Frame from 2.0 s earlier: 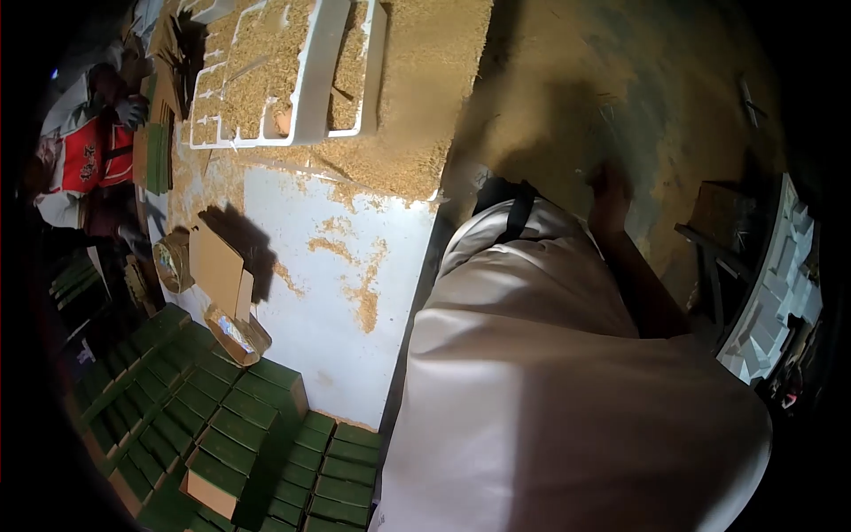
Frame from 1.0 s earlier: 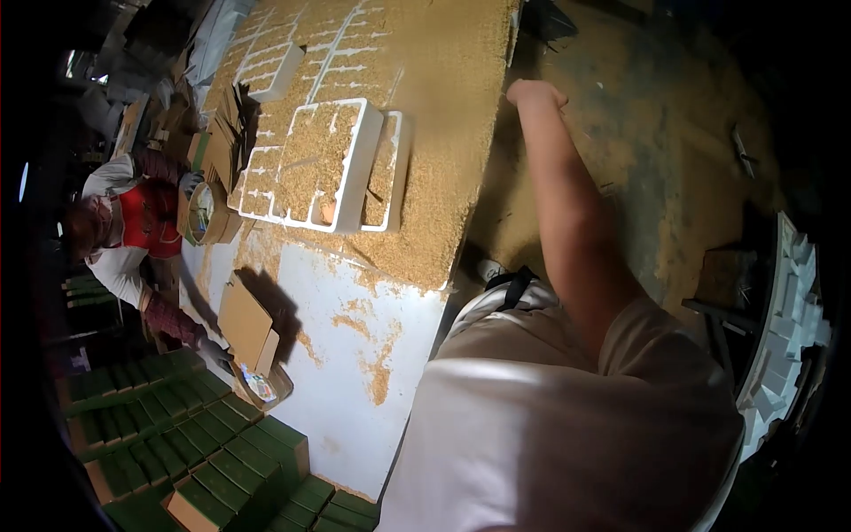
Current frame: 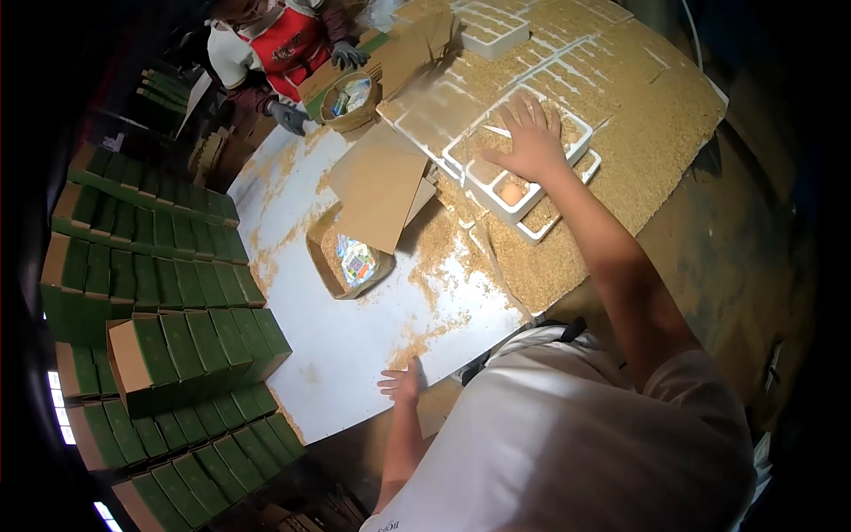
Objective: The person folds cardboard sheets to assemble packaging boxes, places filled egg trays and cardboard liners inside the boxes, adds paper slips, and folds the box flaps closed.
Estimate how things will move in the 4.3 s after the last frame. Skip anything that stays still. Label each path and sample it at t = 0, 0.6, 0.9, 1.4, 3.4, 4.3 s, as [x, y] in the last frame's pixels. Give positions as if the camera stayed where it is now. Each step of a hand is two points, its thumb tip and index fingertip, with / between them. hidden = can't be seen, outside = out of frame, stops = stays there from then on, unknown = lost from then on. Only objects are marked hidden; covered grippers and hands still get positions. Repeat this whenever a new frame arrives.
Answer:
left hand: [411, 355]/[382, 372] [415, 356]/[383, 373] [417, 357]/[382, 373] [419, 358]/[381, 373] [423, 367]/[379, 376] [404, 360]/[377, 376]
right hand: [484, 155]/[507, 105] [507, 139]/[531, 144] [505, 137]/[518, 138] [505, 134]/[509, 125] [501, 127]/[504, 118] [521, 126]/[518, 119]

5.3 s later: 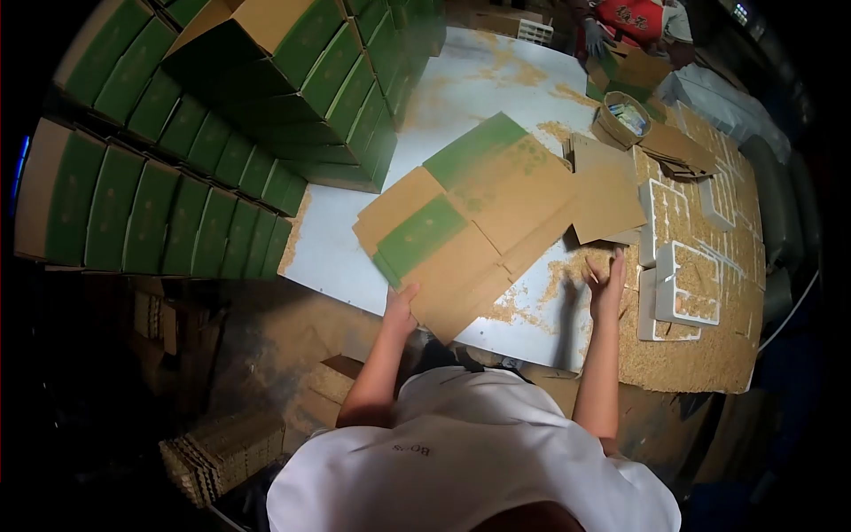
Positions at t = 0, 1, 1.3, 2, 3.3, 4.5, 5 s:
stack of flat green and brown box blanks: [465, 219] [505, 242] [497, 237] [381, 250] [362, 240] stops
green and brown cardboard box: hidden hidden hidden hidden [483, 288] [511, 384] [516, 387]
left hand: [417, 279]/[417, 263] [422, 258]/[403, 215] [430, 243]/[405, 214] [321, 222]/[304, 217] [396, 275]/[394, 251] [433, 412]/[452, 382] [431, 411]/[450, 390]
right hand: [620, 257]/[620, 248] [592, 264]/[616, 244] [566, 266]/[585, 251] [450, 251]/[456, 240] [529, 372]/[553, 318] [541, 409]/[525, 397] [562, 399]/[544, 386]

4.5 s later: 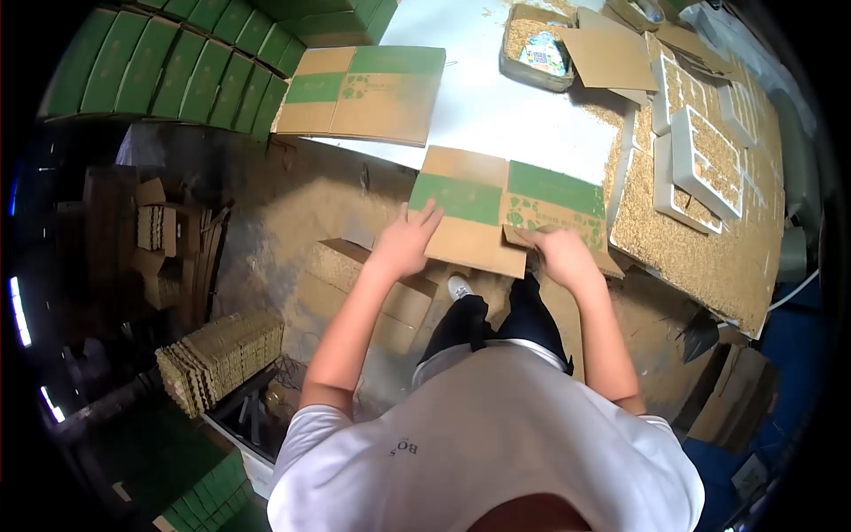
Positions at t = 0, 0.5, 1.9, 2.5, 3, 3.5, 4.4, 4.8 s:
green and brown cardboard box: [508, 213] [509, 183] [514, 253] [597, 145] [572, 130] [583, 159] [504, 111] [523, 109]
left hand: [416, 248]/[439, 210] [405, 216]/[428, 188] [410, 304]/[433, 275] [565, 211]/[552, 171] [510, 112]/[536, 86] [531, 224]/[585, 210] [513, 148]/[496, 127] [484, 87]/[492, 54]
right hand: [545, 249]/[525, 231] [569, 215]/[545, 191] [579, 261]/[560, 253] [589, 131]/[601, 123] [612, 147]/[630, 109] [630, 167]/[637, 131] [554, 133]/[570, 144] [533, 84]/[541, 80]

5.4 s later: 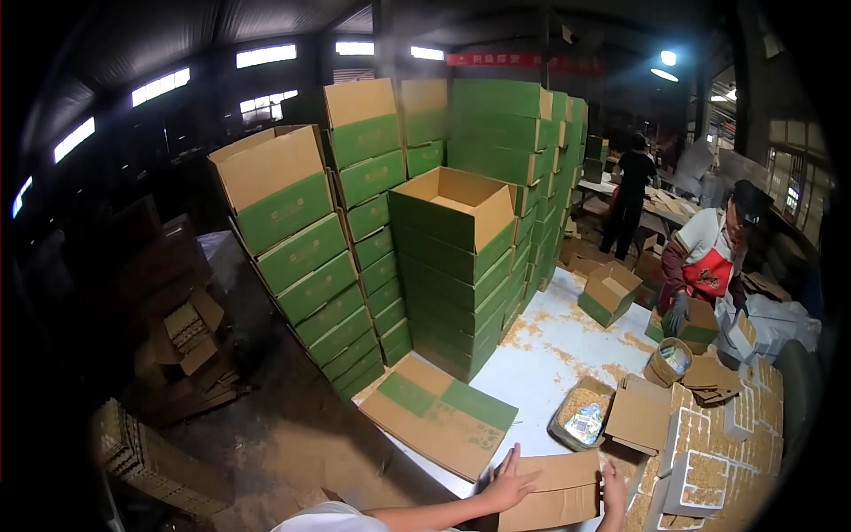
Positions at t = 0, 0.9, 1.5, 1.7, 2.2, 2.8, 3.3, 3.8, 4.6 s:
green and brown cardboard box: [552, 491] [556, 482] [562, 490] [562, 485] [559, 484] [596, 476] [575, 494] [567, 505] [591, 490]
white foam egg tray filled with husks: [699, 483] [699, 483] [699, 483] [699, 483] [693, 507] [678, 487] [614, 465] [600, 481] [586, 491]
left hand: [535, 487]/[539, 462] [497, 490]/[516, 465] [519, 477]/[529, 459] [521, 471]/[532, 456] [515, 466]/[525, 451] [561, 456]/[567, 446] [578, 449]/[576, 442] [587, 444]/[586, 443] [561, 466]/[566, 458]
right hand: [599, 469]/[597, 468] [555, 526]/[581, 510] [581, 529]/[599, 518] [675, 506]/[662, 507] outside/[671, 531] [699, 519]/[689, 509] [665, 472]/[651, 469] [653, 477]/[642, 476] [610, 492]/[626, 497]

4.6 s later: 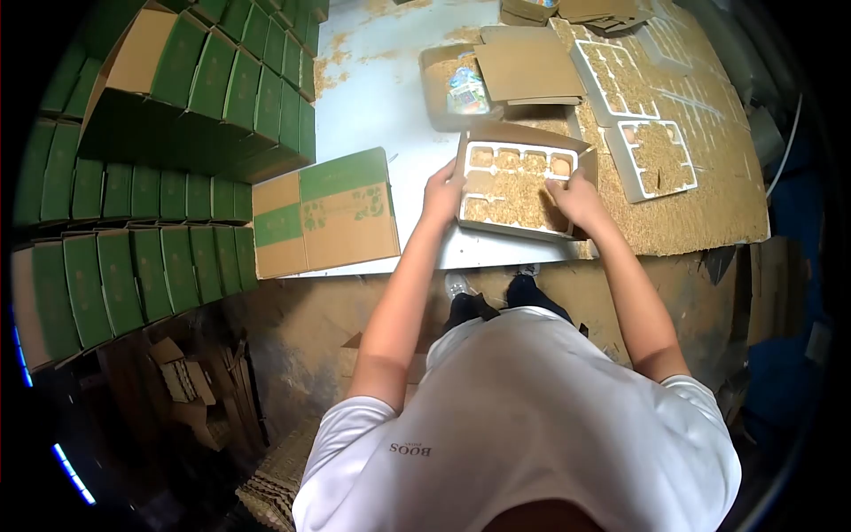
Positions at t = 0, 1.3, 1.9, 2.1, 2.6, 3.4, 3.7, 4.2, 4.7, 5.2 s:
green and brown cardboard box: [524, 184] [514, 194] [514, 194] [514, 194] [511, 196] [516, 190] [508, 194] [503, 195] [510, 213] [504, 203]
small printed paper slip: hidden [465, 84] [510, 142] [537, 175] hidden hidden hidden hidden hidden hidden
plain brown cardboard liner: [528, 70] [524, 42] [558, 12] [615, 34] [561, 186] [548, 187] [531, 197] hidden hidden hidden
left hand: [463, 176]/[464, 161] [463, 94]/[455, 86] [500, 146]/[489, 141] [514, 187]/[494, 177] [478, 222]/[449, 200] [482, 222]/[481, 206] [495, 231]/[497, 219] [443, 200]/[425, 188] [473, 212]/[461, 202] [466, 215]/[452, 201]
right hand: [549, 177]/[577, 173] [509, 92]/[521, 70] [588, 49]/[586, 43] [669, 86]/[657, 81] [597, 213]/[594, 203] [574, 194]/[577, 185] [568, 182]/[567, 188] [538, 206]/[542, 183] [544, 218]/[548, 191] [557, 195]/[543, 191]

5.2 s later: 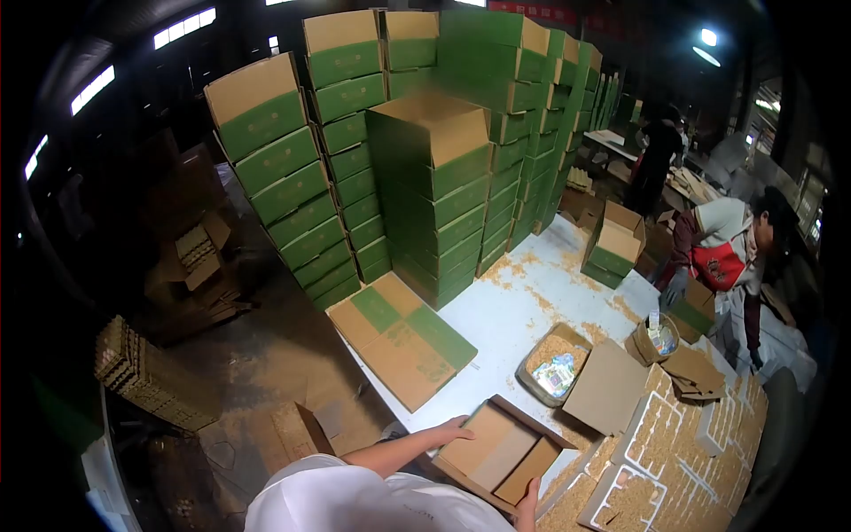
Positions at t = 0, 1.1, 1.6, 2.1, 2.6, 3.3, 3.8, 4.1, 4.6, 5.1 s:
green and brown cardboard box: [503, 452] [426, 80] [430, 89] [436, 85] [440, 91] [433, 86] [435, 97] [435, 87] [432, 94] [450, 95]
left hand: [476, 435]/[476, 421] [398, 39]/[407, 52] [389, 58]/[401, 70] [382, 66]/[399, 75] [364, 74]/[390, 78] [380, 68]/[399, 83] [390, 76]/[406, 91] [369, 73]/[385, 73] [383, 65]/[385, 75] [387, 78]/[387, 88]
right hand: [537, 477]/[532, 469] [479, 81]/[455, 88] [485, 79]/[466, 88] [479, 89]/[463, 95] [485, 115]/[473, 119] [481, 106]/[469, 126] [511, 111]/[497, 107] [503, 112]/[494, 115] [492, 112]/[481, 113] [506, 109]/[497, 109]

